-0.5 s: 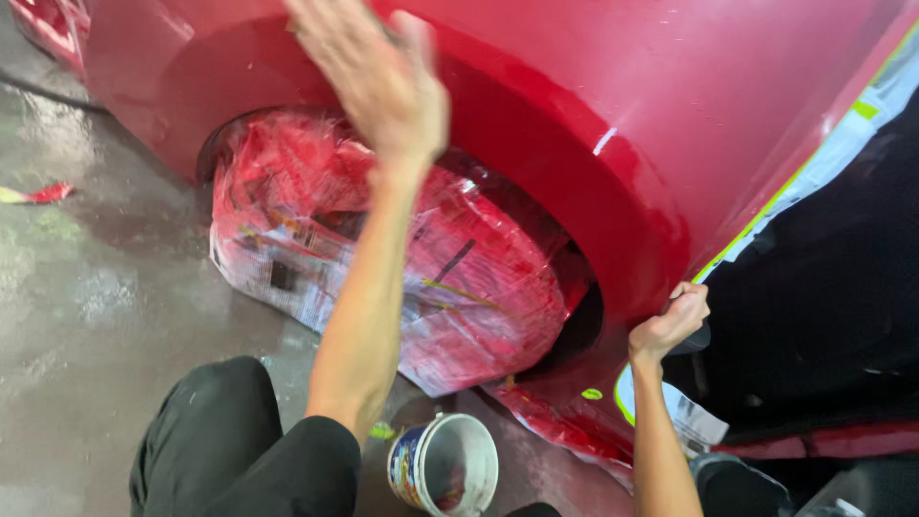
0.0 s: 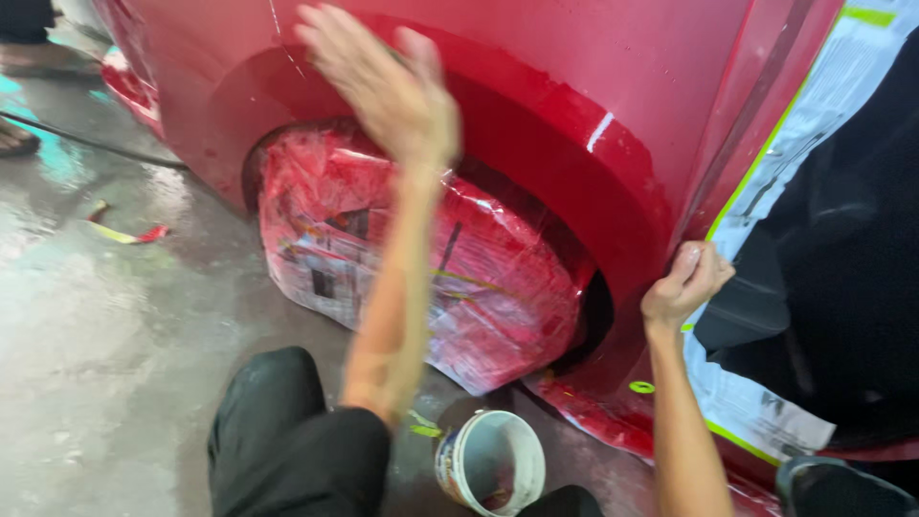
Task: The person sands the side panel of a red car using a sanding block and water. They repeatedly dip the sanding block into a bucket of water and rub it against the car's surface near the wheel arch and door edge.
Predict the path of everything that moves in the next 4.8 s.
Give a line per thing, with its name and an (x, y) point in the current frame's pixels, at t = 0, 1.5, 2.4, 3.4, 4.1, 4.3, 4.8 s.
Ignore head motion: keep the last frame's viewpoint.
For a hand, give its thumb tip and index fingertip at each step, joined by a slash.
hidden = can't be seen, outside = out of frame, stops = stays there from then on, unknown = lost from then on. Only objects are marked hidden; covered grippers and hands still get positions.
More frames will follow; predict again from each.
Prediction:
sanding block: (368, 63) (361, 80) (327, 83) (501, 106) (550, 164) (563, 180) (597, 220)
left hand: (426, 39)/(339, 12) (434, 91)/(339, 42) (375, 55)/(296, 38) (584, 148)/(522, 91) (393, 26)/outside (528, 142)/(451, 85) (662, 259)/(589, 155)
right hand: (688, 245)/(677, 253) (694, 259)/(685, 271) (685, 251)/(672, 265) (681, 256)/(666, 276) stops

